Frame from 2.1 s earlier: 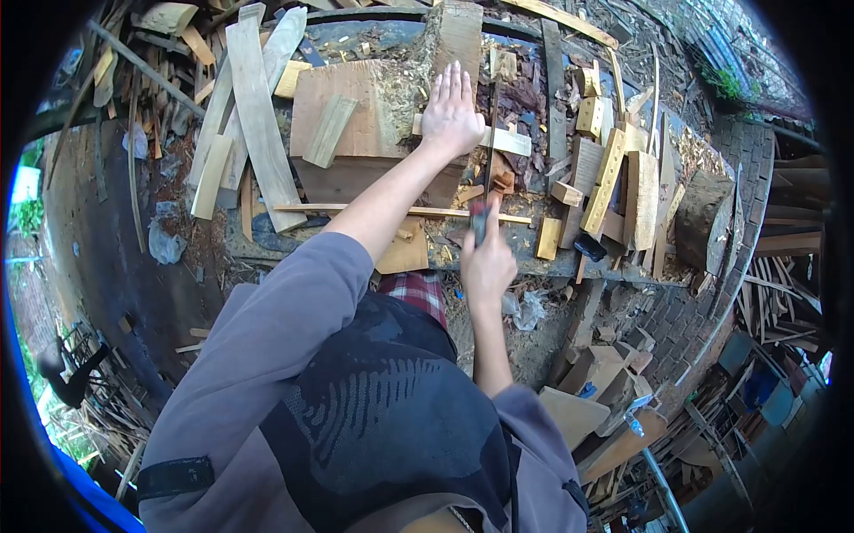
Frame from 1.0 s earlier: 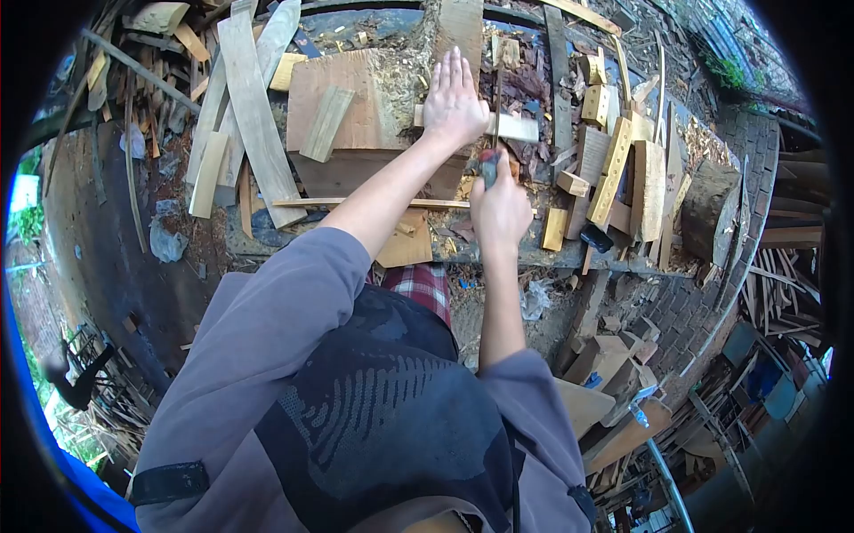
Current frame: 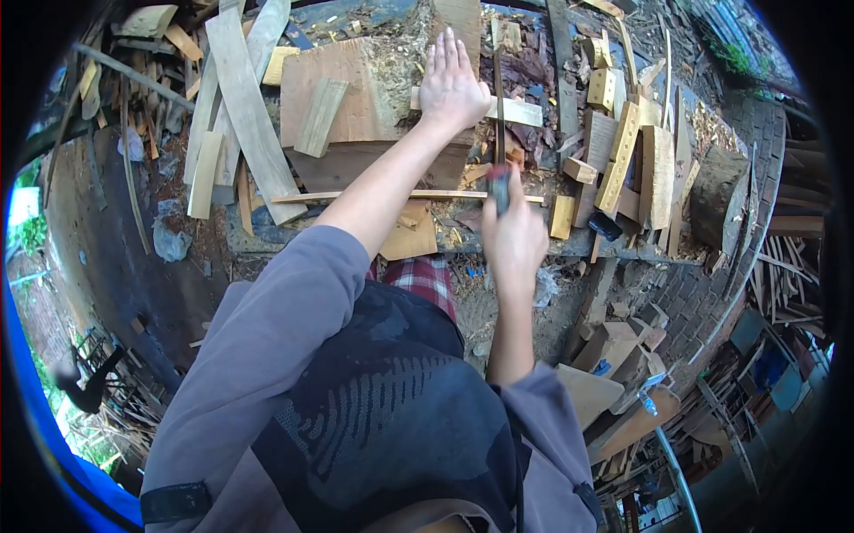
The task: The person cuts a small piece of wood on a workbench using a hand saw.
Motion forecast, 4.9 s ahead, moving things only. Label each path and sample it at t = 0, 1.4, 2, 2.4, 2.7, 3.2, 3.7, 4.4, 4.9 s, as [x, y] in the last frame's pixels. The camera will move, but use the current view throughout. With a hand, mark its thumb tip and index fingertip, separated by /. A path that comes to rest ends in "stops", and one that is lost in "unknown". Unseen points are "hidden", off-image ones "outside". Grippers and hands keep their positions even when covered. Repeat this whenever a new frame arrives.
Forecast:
hand saw with red and grey handle: [500, 144] [489, 180] [489, 168] [484, 172] [487, 166] [485, 155] [483, 169] stops
small pale wood block with saw cuts: [476, 107] [472, 124] [469, 118] stops
left hand: [477, 78]/[453, 35] [471, 113]/[446, 96] [459, 86]/[430, 47] [466, 85]/[444, 43] stops
right hand: [495, 202]/[521, 167] [472, 237]/[500, 204] [467, 215]/[489, 193] [464, 222]/[487, 204] [467, 204]/[488, 200] [463, 194]/[485, 182] [462, 208]/[481, 202] [460, 225]/[479, 213] [463, 213]/[479, 205]

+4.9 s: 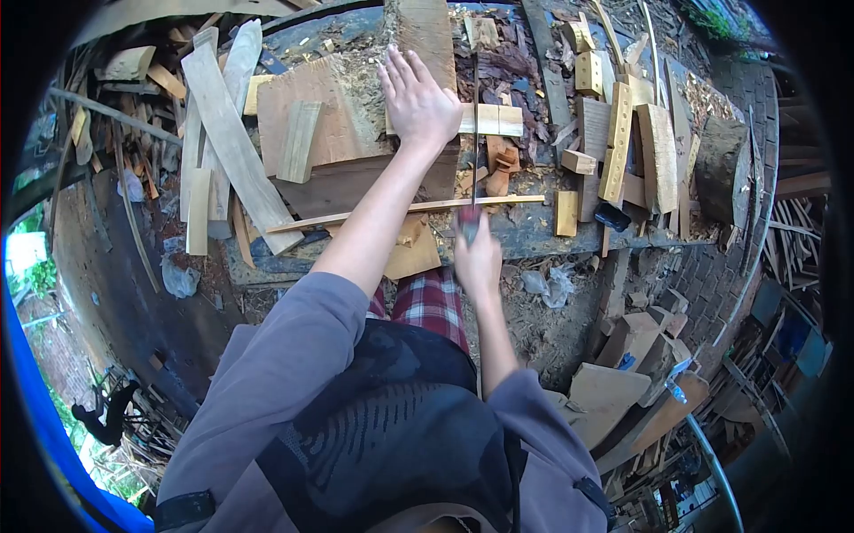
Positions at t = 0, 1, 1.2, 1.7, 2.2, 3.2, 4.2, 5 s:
hand saw with red and grey handle: [475, 180] [476, 163] [476, 188] [480, 191] [482, 186] [486, 178] [481, 167] [480, 119]
right hand: [458, 223]/[475, 213] [460, 203]/[476, 197] [459, 237]/[473, 226] [463, 238]/[475, 231] [465, 234]/[484, 224] [482, 225]/[497, 223] [474, 209]/[486, 211] [476, 143]/[487, 158]

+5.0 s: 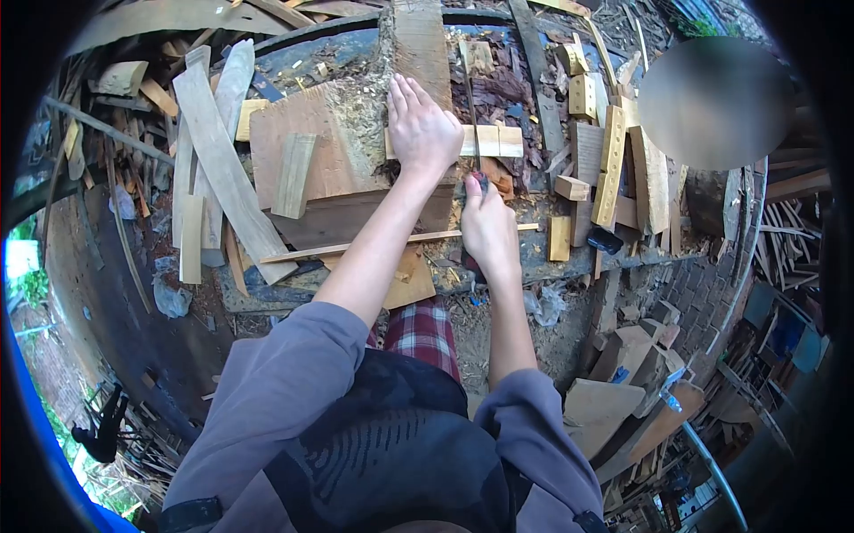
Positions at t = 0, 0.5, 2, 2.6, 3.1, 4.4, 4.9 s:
hand saw with red and grey handle: [478, 155] [481, 165] [487, 195] [485, 187] [490, 211] [473, 234] [469, 214]
small pale wood block with saw cuts: [454, 141] [455, 141] [462, 142] [463, 137] hidden [461, 148] [462, 120]
right hand: [474, 181]/[483, 193] [478, 192]/[486, 206] [482, 222]/[486, 236] [482, 215]/[488, 228] [487, 236]/[493, 249] [469, 276]/[481, 278] [467, 253]/[481, 245]

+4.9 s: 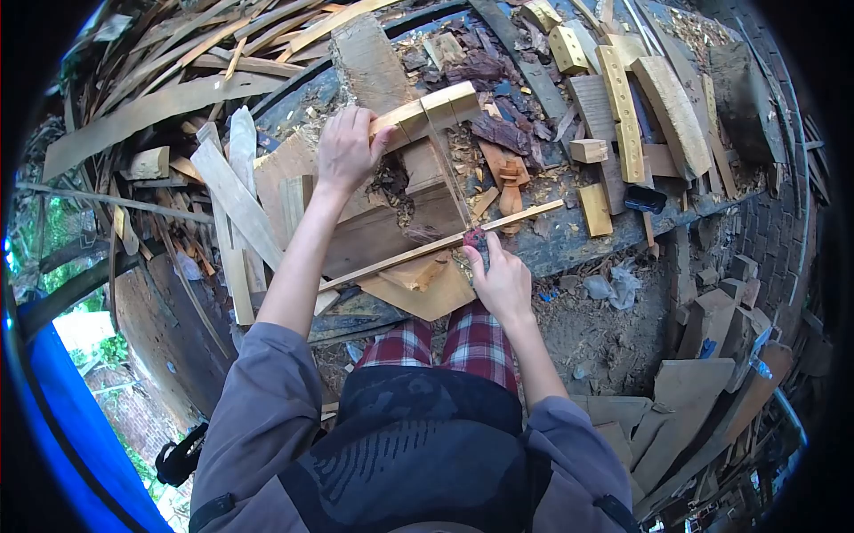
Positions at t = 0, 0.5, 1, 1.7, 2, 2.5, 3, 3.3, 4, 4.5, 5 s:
hand saw with red and grey handle: [463, 208] [463, 219] [480, 237] [460, 181] [449, 161] [467, 199] [450, 147] [461, 175] [433, 183] [437, 187] [434, 190]
small pale wood block with saw cuts: [419, 117] [422, 126] [427, 133] [426, 131] [424, 129] [433, 134] [432, 133] [433, 149] [405, 169] stops
left hand: [393, 125]/[375, 121] [389, 120]/[383, 131] [400, 133]/[389, 136] [405, 131]/[399, 130] [431, 135]/[400, 137] [437, 139]/[409, 136] [441, 140]/[408, 138] [438, 154]/[399, 151] unknown
right hand: [468, 249]/[487, 237] [468, 263]/[490, 257] [487, 282]/[513, 282] [460, 212]/[485, 223] [444, 185]/[471, 199] [463, 239]/[485, 245] [446, 169]/[470, 181] [455, 197]/[477, 201] [425, 213]/[455, 215] [425, 215]/[455, 214] [429, 221]/[464, 212]

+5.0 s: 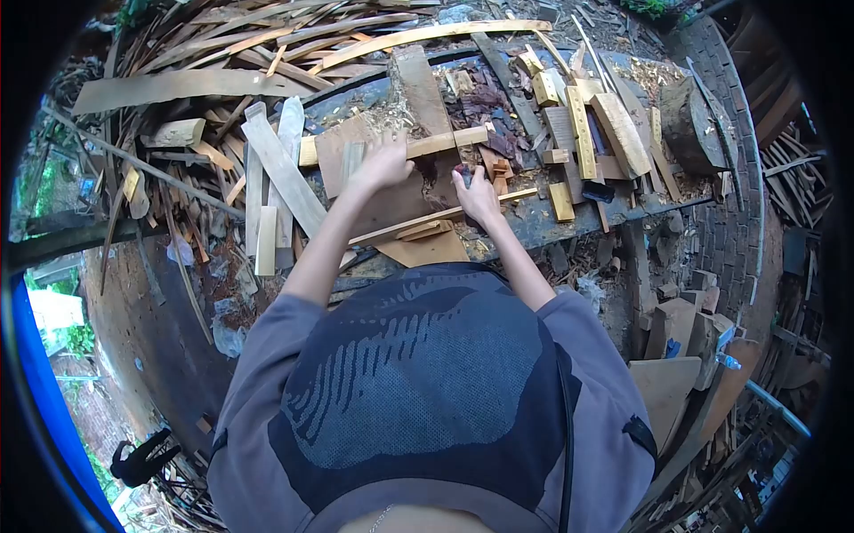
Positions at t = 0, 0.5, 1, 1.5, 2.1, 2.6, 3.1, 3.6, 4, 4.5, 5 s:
hand saw with red and grey handle: [459, 157] [467, 152] [473, 136] [478, 144] [473, 140] [478, 145] [477, 143] [486, 150] [473, 135] [473, 137] [476, 141]
left hand: [409, 160]/[403, 131] [440, 147]/[433, 131] [444, 146]/[444, 132] stops
right hand: [456, 173]/[475, 176] [471, 172]/[484, 175] [475, 150]/[483, 156] [483, 159]/[493, 163] [475, 151]/[485, 153] [482, 158]/[491, 161] [479, 156]/[488, 156] [494, 172]/[507, 178] [479, 148]/[484, 153] [479, 151]/[484, 152] [481, 157]/[488, 158]

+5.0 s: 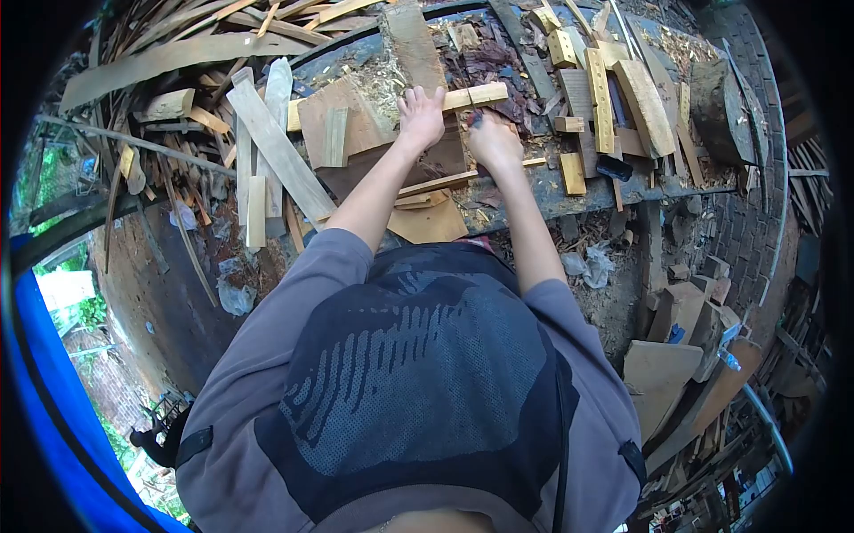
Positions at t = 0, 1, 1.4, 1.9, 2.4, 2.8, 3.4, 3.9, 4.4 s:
hand saw with red and grey handle: [472, 108] [484, 128] [496, 148] [495, 149] [482, 128] [474, 117] [475, 120] [471, 135] [476, 147]
right hand: [478, 127]/[487, 127] [488, 155]/[500, 153] [501, 180]/[515, 174] [498, 182]/[514, 178] [488, 158]/[504, 156] [476, 144]/[493, 141] [472, 144]/[490, 142] [478, 167]/[496, 164] [488, 182]/[506, 180]

